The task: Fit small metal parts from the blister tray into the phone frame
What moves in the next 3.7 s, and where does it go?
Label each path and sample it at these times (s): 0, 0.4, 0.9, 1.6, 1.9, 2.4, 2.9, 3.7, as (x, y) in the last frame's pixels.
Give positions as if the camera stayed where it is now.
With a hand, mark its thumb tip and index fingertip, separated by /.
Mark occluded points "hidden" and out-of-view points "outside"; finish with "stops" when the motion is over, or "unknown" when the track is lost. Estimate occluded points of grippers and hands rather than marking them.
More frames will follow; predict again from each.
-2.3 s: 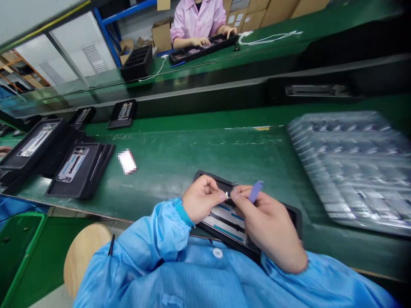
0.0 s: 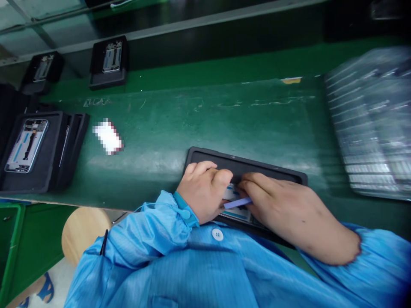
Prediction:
purple pry tool: (238, 204) (241, 194) (241, 195) (243, 183) (240, 180) (279, 190) (309, 203) (299, 205)
left hand: (227, 200)/(230, 180) (230, 203)/(229, 181) (230, 204)/(229, 182) (227, 200)/(229, 180) (226, 199)/(231, 174) (226, 198)/(230, 171) (217, 185)/(218, 174) (210, 183)/(210, 176)
right hand: (251, 192)/(241, 193) (250, 191)/(240, 187) (246, 189)/(240, 187) (242, 177)/(246, 187) (241, 178)/(244, 184) (261, 191)/(254, 177) (257, 188)/(255, 187) (255, 189)/(248, 193)

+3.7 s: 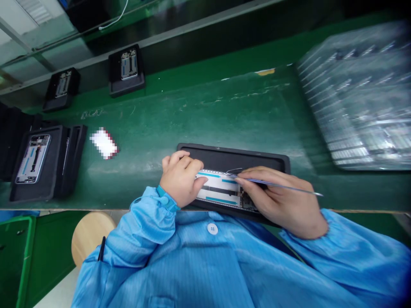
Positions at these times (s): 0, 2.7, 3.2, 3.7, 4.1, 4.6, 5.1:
purple pry tool: (277, 185) outside outside (396, 80) (273, 211) (278, 272) (252, 200)
phone frame with blue strips: (222, 189) (233, 194) stops
small metal part with wire: hidden hidden hidden (312, 116) (239, 199) (248, 210) hidden
left hand: (202, 176)/(201, 170) (196, 151)/(209, 154) (197, 152)/(210, 155) (223, 151)/(218, 142) (235, 199)/(213, 187) (247, 200)/(233, 197) (212, 197)/(210, 170)
right hand: (239, 176)/(235, 181) outside outside (311, 108)/(314, 80) (236, 205)/(232, 184) (270, 228)/(239, 225) (247, 185)/(238, 182)

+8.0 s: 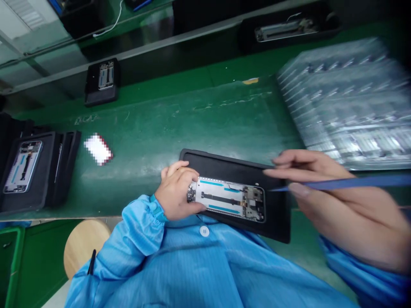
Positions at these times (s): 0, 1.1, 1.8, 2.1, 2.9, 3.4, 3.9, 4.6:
purple pry tool: (344, 183) (275, 194) (276, 196) (279, 196) (273, 191) (261, 197) (272, 185) (265, 194)
right hand: (286, 182)/(260, 175) (243, 186)/(237, 187) (243, 187)/(239, 188) (242, 187)/(238, 188) (241, 184)/(238, 187) (235, 188)/(231, 190) (238, 181)/(235, 185) (237, 185)/(233, 187)

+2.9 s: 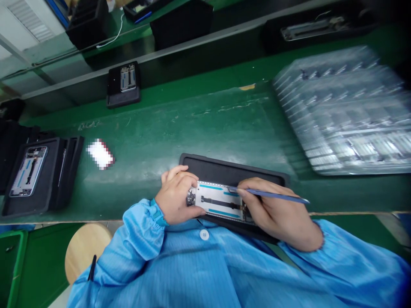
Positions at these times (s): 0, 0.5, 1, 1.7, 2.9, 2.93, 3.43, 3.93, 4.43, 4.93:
purple pry tool: (271, 195) (259, 201) (270, 189) (263, 198) (278, 189) (275, 188) (253, 183) (268, 187) (260, 202) hidden
left hand: (203, 213)/(197, 189) (203, 213)/(197, 190) (203, 213)/(197, 190) (203, 213)/(197, 190) (203, 213)/(196, 190) (203, 213)/(196, 190) (202, 213)/(196, 191) (203, 214)/(196, 192) (203, 214)/(196, 193) (191, 195)/(195, 188)

